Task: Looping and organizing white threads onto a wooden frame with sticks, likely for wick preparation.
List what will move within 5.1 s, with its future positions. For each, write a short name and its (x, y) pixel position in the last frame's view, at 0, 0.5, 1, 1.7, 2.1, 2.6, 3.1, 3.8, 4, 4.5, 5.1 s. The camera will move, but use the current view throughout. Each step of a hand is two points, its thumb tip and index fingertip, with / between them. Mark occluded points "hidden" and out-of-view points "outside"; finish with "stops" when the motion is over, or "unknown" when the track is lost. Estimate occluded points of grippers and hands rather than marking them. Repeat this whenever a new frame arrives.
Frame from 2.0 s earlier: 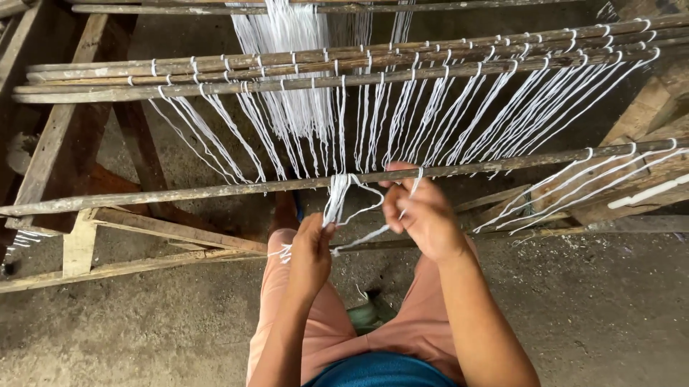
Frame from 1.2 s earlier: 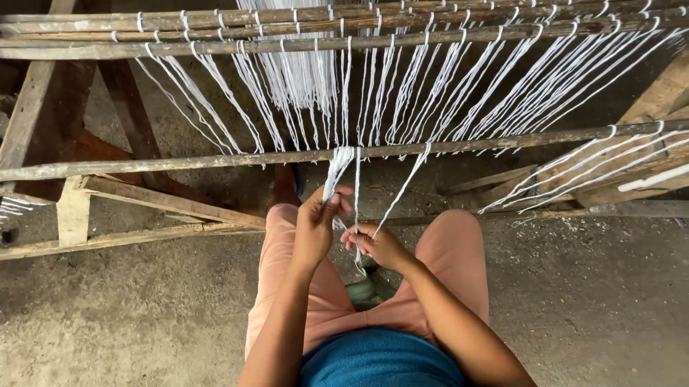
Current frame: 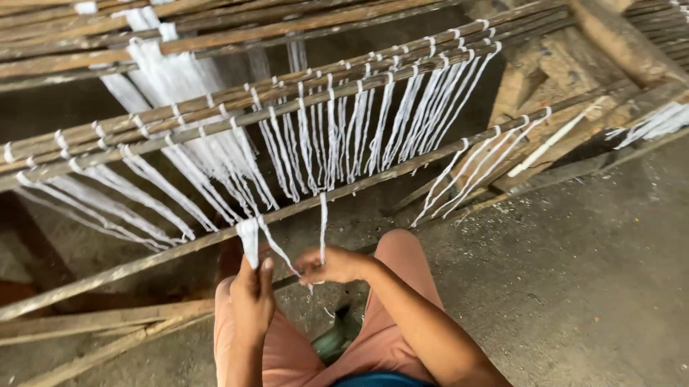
bundle of white threads: (250, 241) (236, 233) (237, 232) (239, 232) (242, 230) (251, 222) (249, 225) (247, 227) (249, 226) (216, 233) (226, 234)
left hand: (266, 259)/(261, 235) (249, 243)/(245, 228) unknown
right hand: (302, 285)/(287, 271) (278, 219)/(249, 207) (303, 202)/(288, 208) (417, 165)/(413, 179) (406, 183)/(380, 201) (293, 268)/(298, 275) (261, 224)/(262, 220) (249, 225)/(253, 226) (271, 215)/(269, 217) (317, 195)/(302, 206) (324, 234)/(321, 243)

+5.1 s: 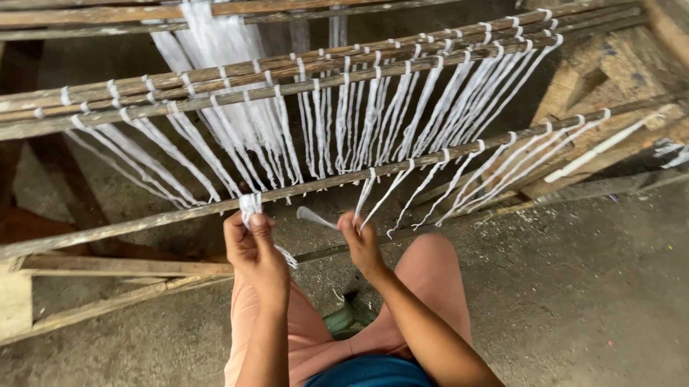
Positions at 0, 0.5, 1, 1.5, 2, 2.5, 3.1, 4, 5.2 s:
bundle of white threads: (252, 209) (255, 204) (253, 204) (250, 206) (254, 205) (235, 206) (185, 226) (181, 225) (145, 233)
left hand: (254, 210)/(259, 213) (253, 216)/(255, 213) (259, 216)/(260, 214) (257, 213)/(258, 218) (258, 213)/(260, 212) (223, 217)/(230, 214) (182, 241)/(193, 234) (176, 242)/(185, 233) (146, 247)/(157, 242)
right hand: (344, 221)/(340, 230) (279, 223)/(275, 223) (267, 208)/(273, 200) (331, 179)/(295, 198) (312, 282)/(324, 274) (242, 207)/(243, 202) (205, 230)/(207, 204) (214, 213)/(195, 224) (250, 248)/(249, 258)

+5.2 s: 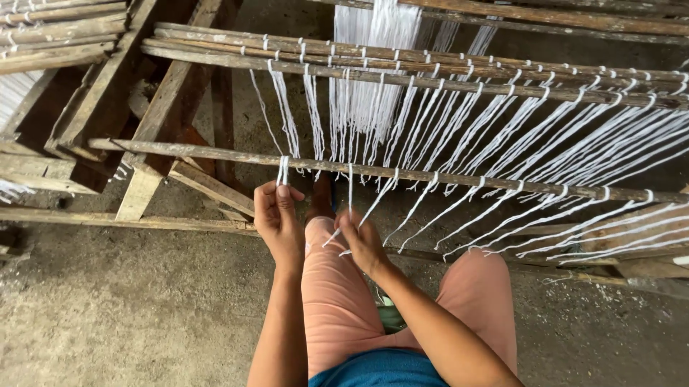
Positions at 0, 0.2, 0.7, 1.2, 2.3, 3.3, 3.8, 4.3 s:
grey-brown wooden stick: (393, 173) (393, 173) (393, 173) (393, 173) (393, 173) (393, 173) (393, 173) (428, 166)
bundle of white threads: (283, 173) (283, 175) (286, 177) (281, 177) (269, 172) (238, 161) hidden hidden
left hand: (280, 185)/(289, 184) (279, 193)/(286, 189) (280, 198)/(287, 196) (267, 198)/(274, 197) (265, 190)/(266, 186) (236, 177)/(240, 174) (195, 163)/(180, 149) (205, 150)/(205, 132)
right hand: (346, 218)/(338, 227) (345, 254)/(353, 259) (292, 190)/(286, 179) (295, 182)/(283, 185) (356, 260)/(354, 259) (288, 185)/(271, 185) (352, 267)/(340, 248) outside

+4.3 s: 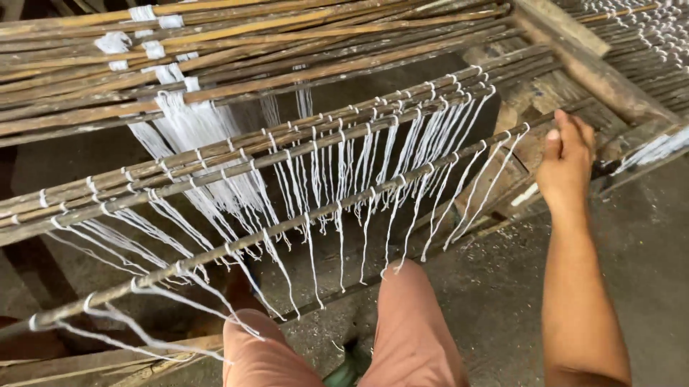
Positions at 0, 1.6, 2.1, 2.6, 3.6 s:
grey-brown wooden stick: (307, 218) (279, 142) stops
reddish-brown wooden stick: (258, 84) hidden hidden (276, 207) (288, 244)
bundle of white threads: (188, 127) hidden (130, 99) (256, 322) (259, 292)
left hand: (25, 345)/(17, 323) outside outside (220, 253)/(244, 248) (254, 309)/(268, 309)

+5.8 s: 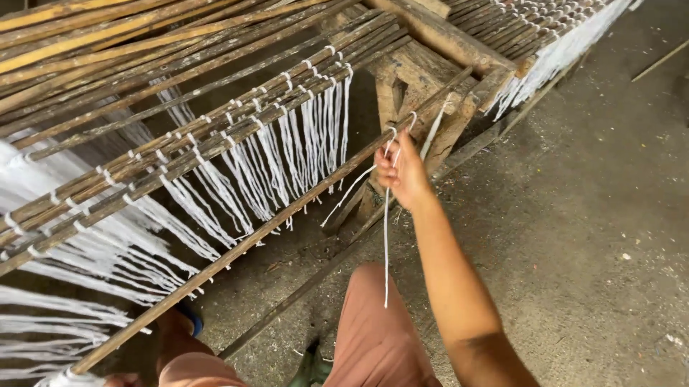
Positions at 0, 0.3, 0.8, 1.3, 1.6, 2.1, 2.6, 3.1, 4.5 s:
bundle of white threads: (70, 379) (110, 373) outside (103, 384) (107, 383) outside outside outside outside
left hand: (174, 364)/(168, 361) (130, 379)/(143, 378) outside outside/(120, 386) outside/(125, 386) outside outside outside outside
right hand: (408, 128)/(383, 156) (331, 238)/(334, 252) (123, 373)/(122, 362) (159, 342)/(146, 342) (137, 352)/(135, 356) outside/(124, 379) (128, 378)/(126, 365) (137, 347)/(137, 346) (362, 168)/(355, 189)

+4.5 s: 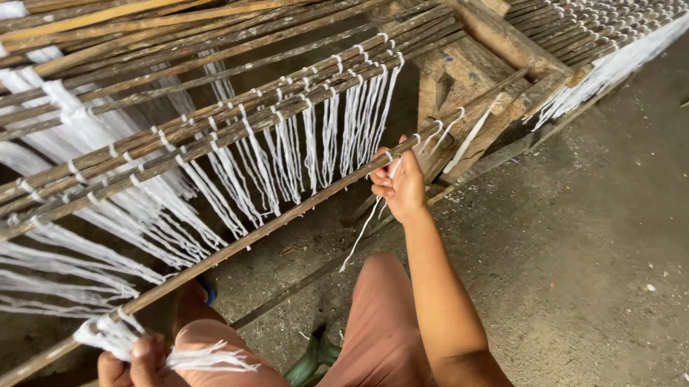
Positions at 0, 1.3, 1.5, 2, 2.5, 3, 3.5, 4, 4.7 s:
bundle of white threads: (116, 336) (138, 319) (142, 313) (118, 324) (116, 332) (122, 328) (155, 309) (133, 319) (133, 317)
left hand: (144, 340)/(144, 343) (151, 324)/(164, 313) (151, 320)/(162, 315) (126, 329)/(134, 327) (143, 327)/(149, 335) (148, 324)/(155, 340) (166, 316)/(184, 321) (138, 332)/(155, 325) (142, 333)/(156, 325)
right hand: (396, 150)/(387, 169) (156, 297)/(161, 296) (168, 289)/(171, 292) (172, 283)/(170, 284) (316, 202)/(316, 220) (349, 192)/(326, 214) (235, 326)/(244, 330) (164, 291)/(160, 277) (155, 287)/(144, 307)

